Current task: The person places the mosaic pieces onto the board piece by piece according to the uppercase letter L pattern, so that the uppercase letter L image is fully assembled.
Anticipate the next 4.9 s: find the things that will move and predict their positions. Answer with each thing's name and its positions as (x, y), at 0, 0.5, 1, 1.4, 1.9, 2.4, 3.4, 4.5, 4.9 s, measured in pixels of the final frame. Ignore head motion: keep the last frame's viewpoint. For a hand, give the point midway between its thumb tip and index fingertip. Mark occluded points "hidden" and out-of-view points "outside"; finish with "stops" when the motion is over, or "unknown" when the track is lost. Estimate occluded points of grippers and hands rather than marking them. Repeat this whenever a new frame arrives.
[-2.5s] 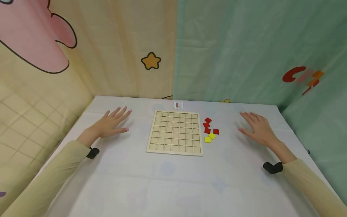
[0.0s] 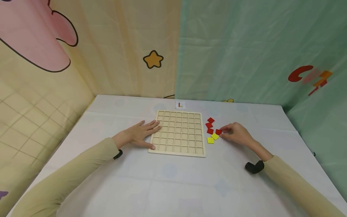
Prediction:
red square tile: (219, 132) (219, 128) (210, 122) (199, 120) (188, 117) (177, 116) (173, 118) stops
right hand: (220, 134) (221, 129) (211, 124) (201, 121) (188, 118) (176, 117) (172, 119) (197, 108) (209, 112)

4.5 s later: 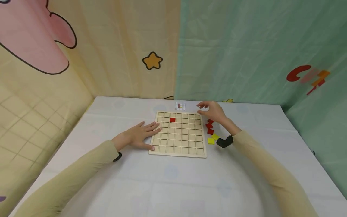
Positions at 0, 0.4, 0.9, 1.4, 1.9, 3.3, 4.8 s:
red square tile: (210, 121) (210, 121) (210, 121) (211, 120) (211, 120) (190, 116) (172, 125)
right hand: (197, 109) (209, 113) (213, 120) (213, 121) (212, 122) (191, 116) (172, 125)

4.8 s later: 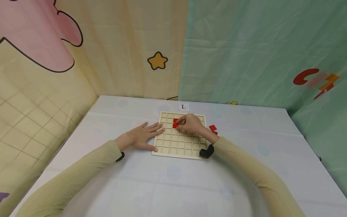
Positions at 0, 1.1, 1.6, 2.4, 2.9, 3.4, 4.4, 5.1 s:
red square tile: (213, 128) (213, 128) (213, 128) (213, 128) (213, 127) (213, 126) (203, 124) (186, 126)
right hand: (175, 126) (188, 120) (205, 118) (214, 127) (214, 128) (214, 128) (204, 126) (186, 127)

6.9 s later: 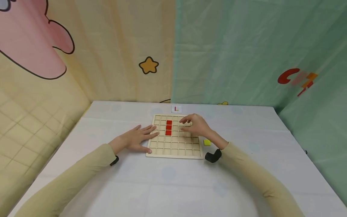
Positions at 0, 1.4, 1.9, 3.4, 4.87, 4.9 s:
red square tile: hidden (206, 132) (206, 132) (197, 130) (168, 138) (168, 138)
right hand: (179, 126) (206, 134) (208, 133) (198, 132) (169, 139) (169, 139)

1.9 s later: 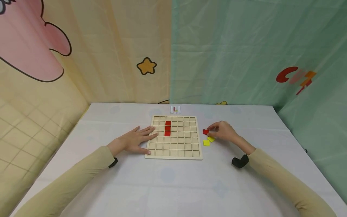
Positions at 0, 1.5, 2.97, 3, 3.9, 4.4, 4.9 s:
red square tile: (205, 132) (196, 130) (167, 139) stops
right hand: (207, 133) (197, 132) (168, 140) (168, 140) (173, 136) (189, 129) (202, 132)

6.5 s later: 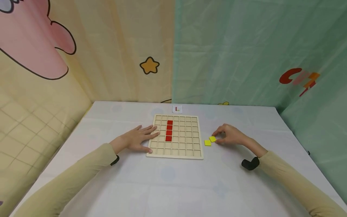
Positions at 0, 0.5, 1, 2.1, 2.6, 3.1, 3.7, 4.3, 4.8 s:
yellow square tile: (213, 139) (212, 137) (203, 132) (177, 136) (176, 138) stops
right hand: (214, 140) (214, 138) (204, 133) (178, 137) (176, 140) (176, 140) (185, 133) (202, 131) (208, 138)

